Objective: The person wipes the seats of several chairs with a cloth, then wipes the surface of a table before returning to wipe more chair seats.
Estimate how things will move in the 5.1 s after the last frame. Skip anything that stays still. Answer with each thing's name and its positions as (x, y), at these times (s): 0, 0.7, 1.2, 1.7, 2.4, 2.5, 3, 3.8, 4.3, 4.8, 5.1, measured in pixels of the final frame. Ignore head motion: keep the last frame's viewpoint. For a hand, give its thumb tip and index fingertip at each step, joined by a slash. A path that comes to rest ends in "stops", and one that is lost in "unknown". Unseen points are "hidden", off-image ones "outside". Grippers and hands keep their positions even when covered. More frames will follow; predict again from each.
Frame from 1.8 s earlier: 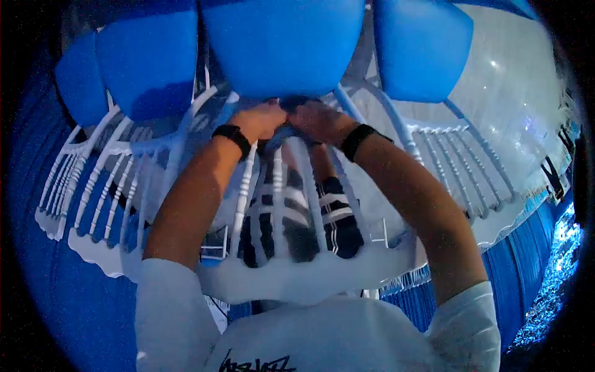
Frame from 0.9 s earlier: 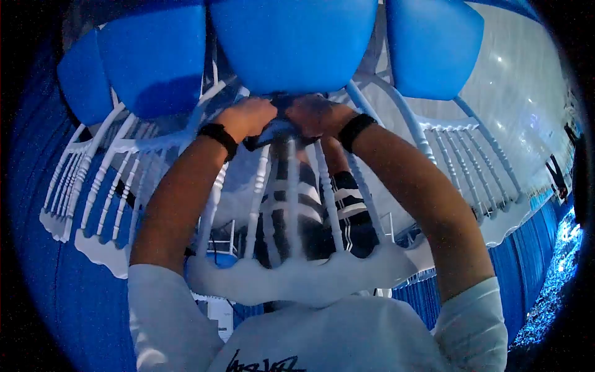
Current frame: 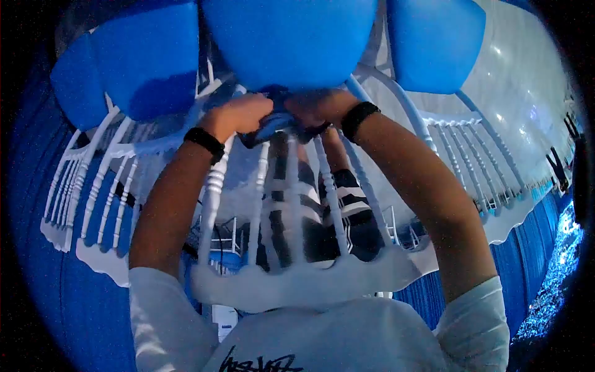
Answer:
blue-grey cloth with dark trim: (280, 119) (276, 121) (274, 121) (272, 119) (276, 121) (278, 120) (278, 121) (279, 117) (310, 115) (301, 122) (306, 115)
left hand: (254, 120)/(261, 117) (250, 123)/(258, 121) (243, 130)/(261, 117) (238, 128)/(258, 112) (250, 124)/(252, 122) (253, 121)/(254, 120) (255, 124)/(258, 121) (258, 116)/(261, 114) (274, 123)/(286, 116) (273, 125)/(279, 118) (275, 120)/(281, 114)
right hand: (302, 119)/(297, 115) (300, 121)/(297, 118) (287, 115)/(292, 113) (296, 116)/(293, 111) (292, 123)/(285, 112) (294, 126)/(290, 117) (296, 130)/(291, 119) (298, 126)/(291, 118) (337, 122)/(324, 111) (315, 117)/(303, 111) (326, 114)/(311, 106)

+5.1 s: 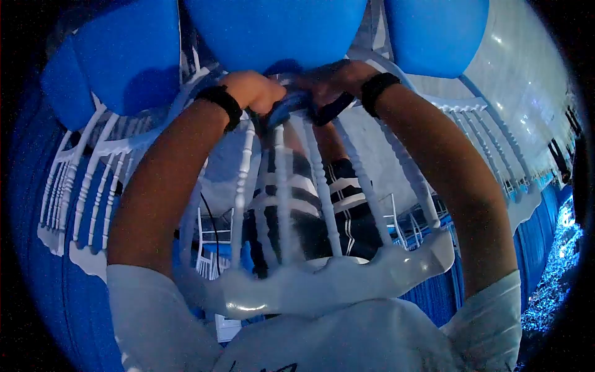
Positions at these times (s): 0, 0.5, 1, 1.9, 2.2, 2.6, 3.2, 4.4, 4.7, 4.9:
blue-grey cloth with dark trim: (297, 100) (290, 105) (296, 106) (315, 99) (323, 98) (319, 103) stops
left hand: (263, 106)/(270, 100) (261, 112)/(269, 108) (268, 112)/(272, 108) (287, 105)/(290, 107) (288, 106)/(293, 103) (292, 105)/(297, 106) (287, 109)/(292, 108) (287, 106)/(293, 99) (286, 107)/(291, 99) (285, 118)/(296, 106)
right hand: (318, 98)/(302, 90) (305, 110)/(283, 99) (314, 114)/(299, 100) (342, 101)/(324, 95) (352, 94)/(333, 91) (343, 98)/(325, 93) (335, 108)/(307, 96) (338, 99)/(315, 89) (337, 99)/(314, 89) (335, 105)/(311, 94)

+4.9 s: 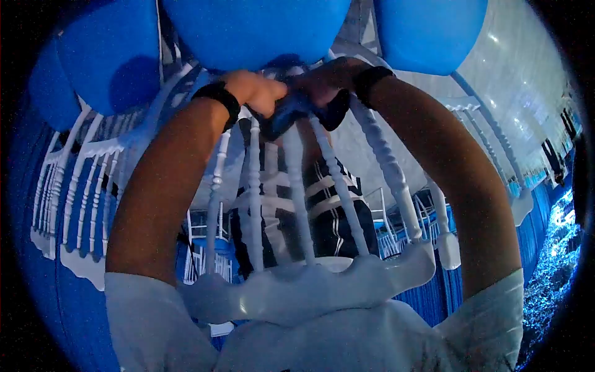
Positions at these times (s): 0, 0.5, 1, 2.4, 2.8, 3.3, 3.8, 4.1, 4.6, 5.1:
blue-grey cloth with dark trim: (297, 102) (294, 102) (271, 99) (237, 101) (254, 16) (252, 23) (248, 26) (243, 12) outside (215, 5)
left hand: (264, 117)/(277, 104) (263, 113)/(276, 102) (232, 115)/(240, 98) (221, 121)/(224, 124) (219, 14)/outside (215, 82)/(230, 65) (247, 49)/(247, 15) (253, 28)/outside outside (213, 13)/outside
right hand: (316, 103)/(292, 91) (309, 108)/(288, 94) (312, 108)/(299, 98) (254, 115)/(246, 107) outside (315, 75)/(314, 62) (267, 42)/(246, 16) (260, 23)/outside outside (224, 10)/outside

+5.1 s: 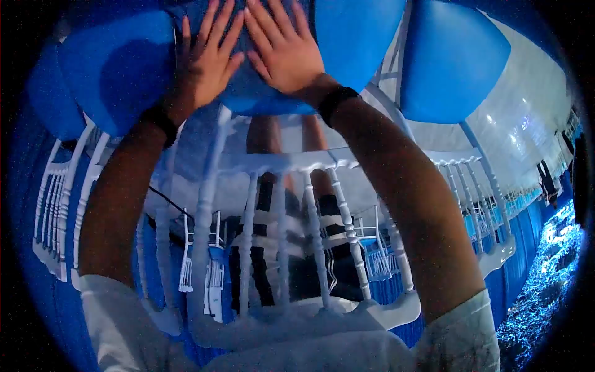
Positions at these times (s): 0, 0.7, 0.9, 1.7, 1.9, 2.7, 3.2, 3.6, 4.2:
blue-grey cloth with dark trim: (244, 46) (333, 59) (347, 51) (306, 72) (297, 84) (271, 75) (339, 69) (330, 71) (233, 18)
left hand: (239, 52)/(243, 12) (333, 63)/(350, 22) (357, 24)/outside (284, 115)/(314, 97) (271, 125)/(294, 116) (208, 96)/(218, 88) (318, 71)/(337, 38) (316, 105)/(332, 88) (219, 14)/outside
right hand: (252, 53)/(247, 11) (349, 47)/(349, 5) (356, 11)/outside (346, 101)/(321, 85) (343, 104)/(317, 102) (305, 62)/(272, 49) (365, 61)/(371, 30) (343, 108)/(359, 85) (226, 4)/outside

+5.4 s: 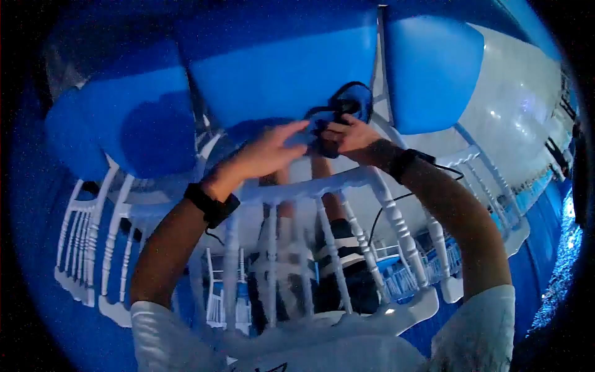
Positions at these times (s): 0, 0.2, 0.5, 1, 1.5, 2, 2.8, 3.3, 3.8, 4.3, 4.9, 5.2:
blue-grey cloth with dark trim: (340, 116) (337, 137) (363, 176) (399, 268) (415, 337) (381, 369) outside outside (451, 352) (504, 296) (495, 272) (510, 271)
left hand: (303, 150)/(308, 127) (266, 202)/(271, 161) outside/(244, 359) (267, 350)/(254, 351) (270, 334)/(255, 336) (255, 371)/(268, 368) outside outside (445, 366)/(452, 363) (490, 303)/(508, 287) (475, 292)/(491, 279) (491, 278)/(507, 278)
right hand: (339, 147)/(325, 143) (356, 148)/(352, 142) (378, 201)/(366, 183) (416, 273)/(414, 253) (410, 342)/(412, 331) (372, 371)/(375, 365) outside outside (458, 336)/(462, 336) (498, 299)/(517, 295) (489, 281)/(490, 276) (506, 273)/(513, 272)

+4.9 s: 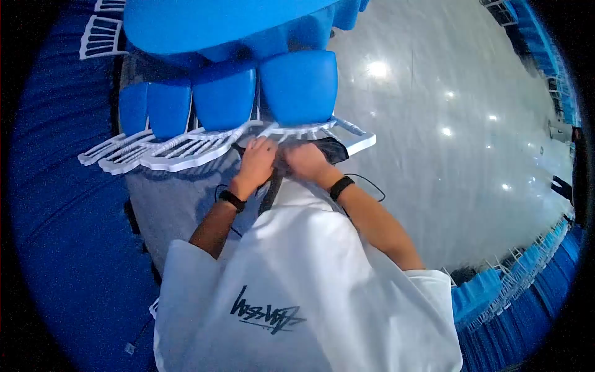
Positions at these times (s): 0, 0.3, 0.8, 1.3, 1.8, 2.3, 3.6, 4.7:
blue-grey cloth with dark trim: (296, 153) (315, 152) (351, 147) (291, 156) (290, 159) (288, 109) (244, 148) (268, 144)
left hand: (270, 162)/(277, 145) (310, 173)/(303, 149) (335, 157)/(336, 144) (265, 166)/(265, 150) (271, 173)/(272, 162) (248, 163)/(245, 156) (248, 169)/(242, 150) (231, 165)/(231, 140)
right hand: (291, 161)/(292, 157) (325, 165)/(319, 151) (351, 156)/(354, 136) (288, 161)/(287, 156) (299, 170)/(296, 159) (289, 97)/(292, 103) (257, 170)/(247, 169) (266, 171)/(268, 167)

